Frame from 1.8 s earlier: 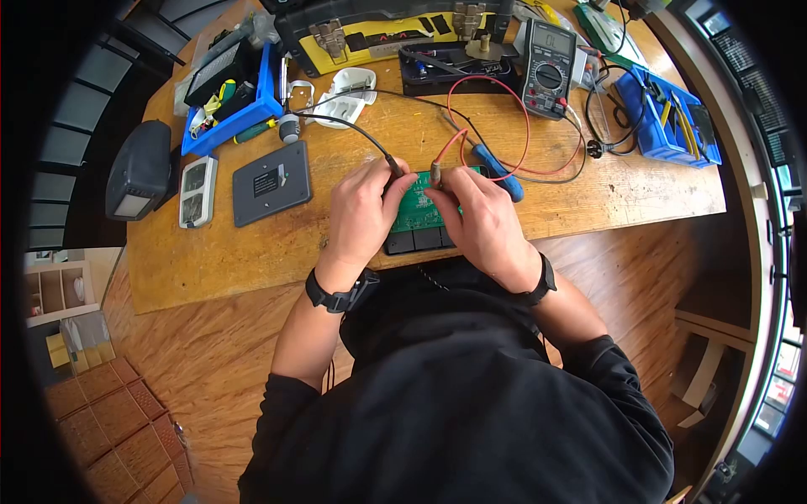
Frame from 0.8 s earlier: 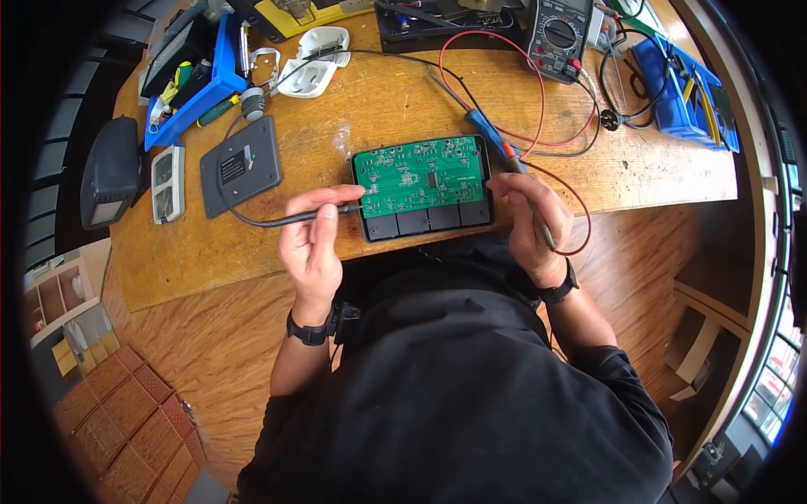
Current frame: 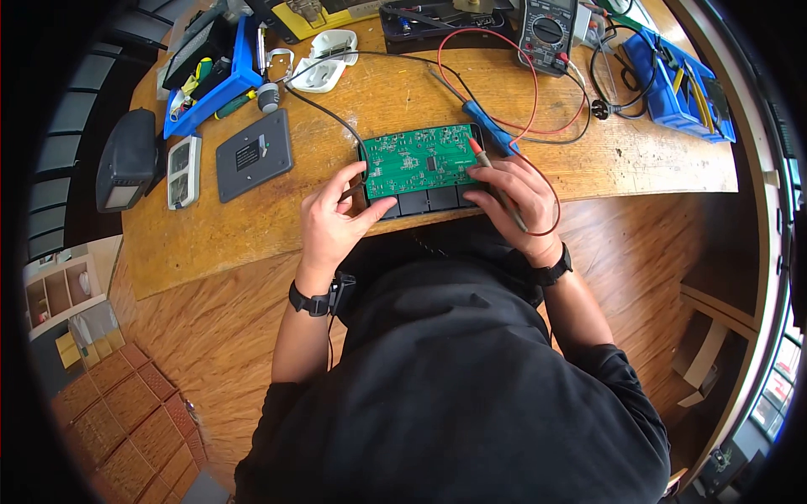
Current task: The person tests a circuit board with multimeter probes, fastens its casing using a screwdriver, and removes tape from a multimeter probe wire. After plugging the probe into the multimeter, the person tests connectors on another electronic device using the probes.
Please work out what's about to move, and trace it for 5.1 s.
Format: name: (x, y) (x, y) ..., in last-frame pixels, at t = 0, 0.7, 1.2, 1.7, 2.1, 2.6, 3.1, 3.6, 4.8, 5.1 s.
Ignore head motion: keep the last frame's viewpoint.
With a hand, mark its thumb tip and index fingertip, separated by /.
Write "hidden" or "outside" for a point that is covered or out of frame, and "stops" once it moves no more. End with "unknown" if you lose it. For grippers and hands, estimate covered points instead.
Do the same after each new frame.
black multimeter probe: (351, 190) (317, 196) (371, 175) (375, 182) (388, 180) (388, 182) (391, 180) (390, 178) (368, 173) (364, 175)
red-tipped multimeter probe: (497, 185) (494, 186) (493, 187) (494, 182) (491, 187) (491, 188) (496, 183) (496, 181) (460, 171) (457, 171)
left hand: (386, 200)/(363, 163) (319, 182)/(333, 162) (392, 172)/(390, 156) (393, 181)/(391, 168) (411, 174)/(405, 163) (406, 176)/(405, 163) (410, 175)/(409, 164) (406, 173)/(404, 159) (380, 170)/(368, 157) (367, 167)/(365, 150)
right hand: (475, 189)/(475, 173) (471, 195)/(468, 170) (468, 180)/(474, 169) (471, 176)/(476, 163) (464, 187)/(474, 169) (462, 188)/(475, 170) (467, 180)/(481, 165) (471, 173)/(479, 161) (432, 169)/(438, 148) (435, 166)/(439, 146)

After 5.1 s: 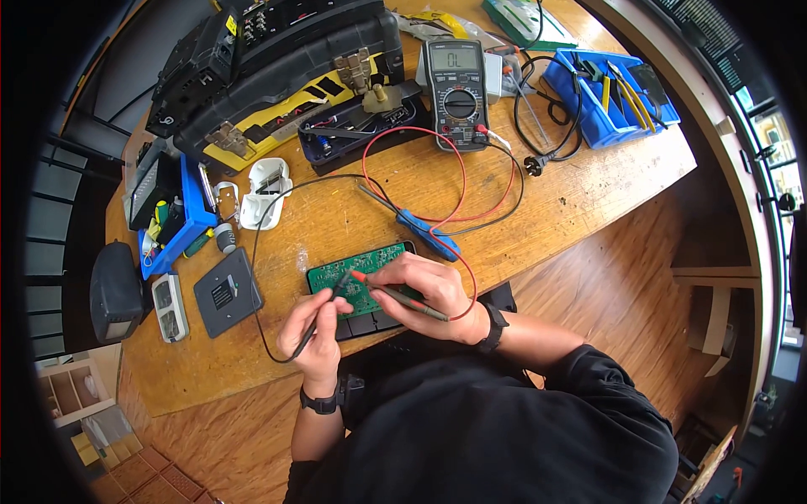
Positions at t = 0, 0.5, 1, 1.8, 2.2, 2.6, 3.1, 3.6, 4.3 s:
black multimeter probe: (322, 315) (322, 313) (324, 314) (321, 314) (317, 326) (328, 316) (331, 307) (329, 309) (375, 358)
red-tipped multimeter probe: (398, 296) (405, 293) (419, 281) (427, 287) (385, 303) (404, 294) (406, 289) (400, 294) (378, 289)
left hand: (322, 307)/(317, 290) (328, 300)/(328, 289) (346, 305)/(336, 294) (346, 305)/(334, 298) (351, 322)/(341, 306) (282, 338)/(294, 313) (289, 323)/(297, 307) (291, 325)/(298, 310) (420, 345)/(395, 319)
right hand: (379, 295)/(375, 280) (381, 293)/(380, 279) (391, 289)/(393, 280) (394, 289)/(392, 276) (362, 319)/(354, 300) (377, 303)/(372, 286) (375, 295)/(371, 281) (368, 304)/(366, 287) (373, 302)/(359, 277)

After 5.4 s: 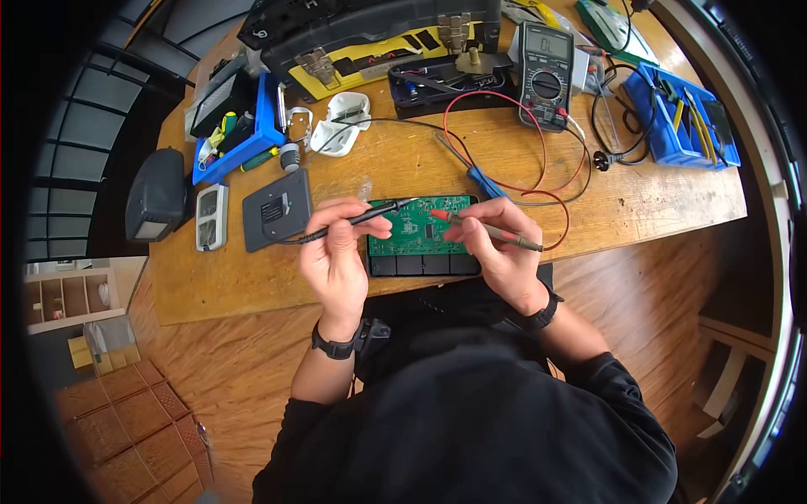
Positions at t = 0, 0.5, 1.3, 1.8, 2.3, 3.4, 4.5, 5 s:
black multimeter probe: (357, 219) (377, 235) (375, 237) (379, 233) (372, 212) (364, 211) (350, 202) (367, 212)
red-tipped multimeter probe: (485, 229) (479, 232) (478, 238) (482, 234) (476, 210) (474, 213) (475, 213) (447, 220)
left hand: (333, 222)/(354, 208) (367, 236)/(381, 220) (365, 238)/(375, 223) (367, 237)/(379, 221) (374, 213)/(375, 201) (374, 218)/(365, 202) (337, 202)/(347, 199) (357, 212)/(362, 205)
right hand: (465, 221)/(460, 217) (456, 221)/(453, 216) (452, 229)/(453, 224) (458, 224)/(459, 217) (453, 207)/(447, 199) (453, 208)/(456, 203) (454, 209)/(452, 202) (422, 223)/(426, 210)

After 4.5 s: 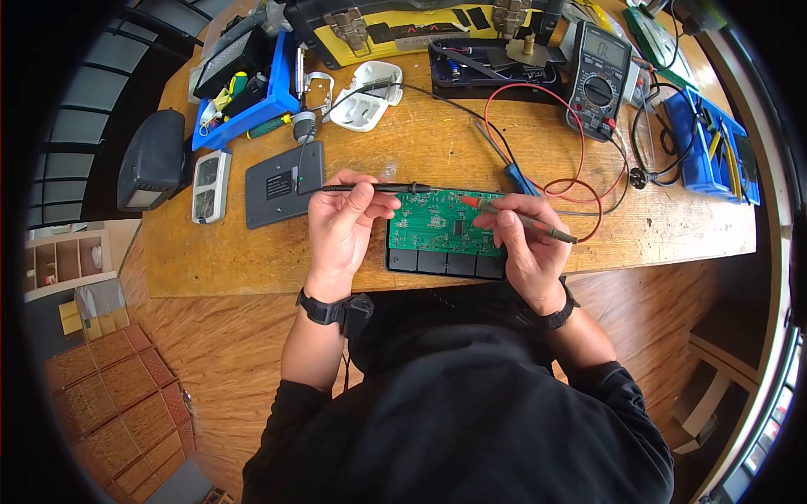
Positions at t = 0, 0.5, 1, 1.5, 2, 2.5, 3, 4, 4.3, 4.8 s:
black multimeter probe: (376, 188) (396, 203) (401, 205) (391, 209) (382, 205) (378, 206) (378, 209) (387, 218) stops
red-tipped multimeter probe: (518, 219) (486, 222) (489, 226) (483, 229) (491, 232) (497, 238) stops
left hand: (362, 186)/(372, 183) (384, 201)/(390, 192) (395, 207)/(397, 197) (409, 217)/(410, 198) (418, 218)/(415, 197) (410, 214)/(407, 193) (410, 217)/(407, 196) (418, 217)/(414, 202) stops
right hand: (496, 212)/(494, 204) (457, 222)/(463, 208) (463, 219)/(466, 214) (458, 222)/(463, 219) (462, 225)/(466, 213) (464, 228)/(470, 215) (466, 230)/(474, 218) (469, 229)/(479, 219) (471, 227)/(479, 218) (468, 231)/(483, 225)

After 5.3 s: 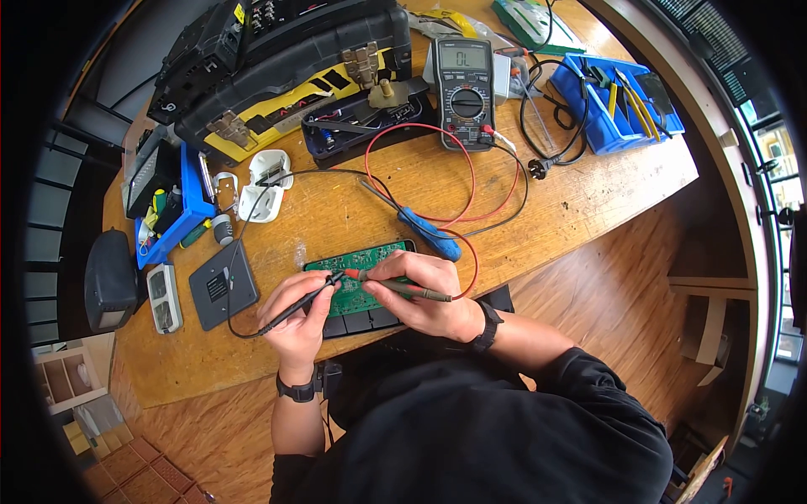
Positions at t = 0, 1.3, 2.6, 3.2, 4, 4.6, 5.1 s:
black multimeter probe: (303, 301) (303, 305) (302, 306) (344, 330) (270, 244) (277, 243) hidden
red-tipped multimeter probe: (398, 286) (396, 290) (392, 290) (383, 302) (289, 198) (299, 201) (296, 222)
gray digital multimeter: (465, 94) (465, 94) (465, 94) (465, 94) (461, 91) (531, 48) (460, 57)
left hand: (329, 289)/(320, 279) (330, 288)/(321, 281) (326, 284)/(319, 279) (336, 294)/(341, 274) (283, 231)/(287, 245) (289, 237)/(278, 237) (283, 247)/(273, 250)
right hand: (368, 288)/(376, 281) (368, 289)/(376, 284) (366, 293)/(371, 284) (356, 311)/(353, 290) (428, 109)/(501, 57) (561, 57)/(507, 25) (529, 43)/(420, 26)

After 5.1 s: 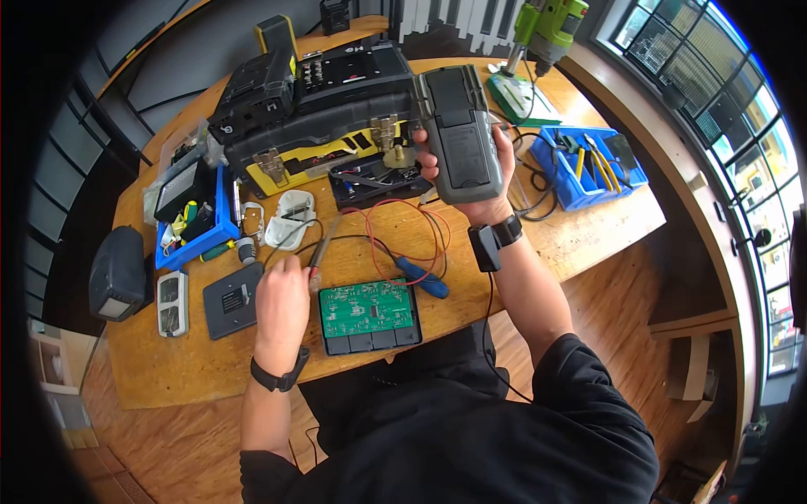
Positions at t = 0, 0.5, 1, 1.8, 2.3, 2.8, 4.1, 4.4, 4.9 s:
gray digital multimeter: (459, 135) (410, 164) (403, 172) (401, 174) (399, 179) (403, 175) (403, 174) (402, 174) (416, 163)
left hand: (307, 270)/(297, 271) (389, 176)/(366, 118) (395, 175)/(367, 120) (398, 222)/(394, 154) (380, 167)/(368, 141) (374, 153)/(357, 116) (363, 155)/(355, 134) (352, 150)/(341, 127) (394, 180)/(394, 167)
right hand: (506, 125)/(435, 110) (454, 149)/(380, 155) (447, 154)/(383, 178) (430, 158)/(383, 164) (433, 155)/(369, 168) (440, 153)/(370, 166) (444, 154)/(372, 163) (442, 153)/(371, 162) (454, 154)/(389, 156)

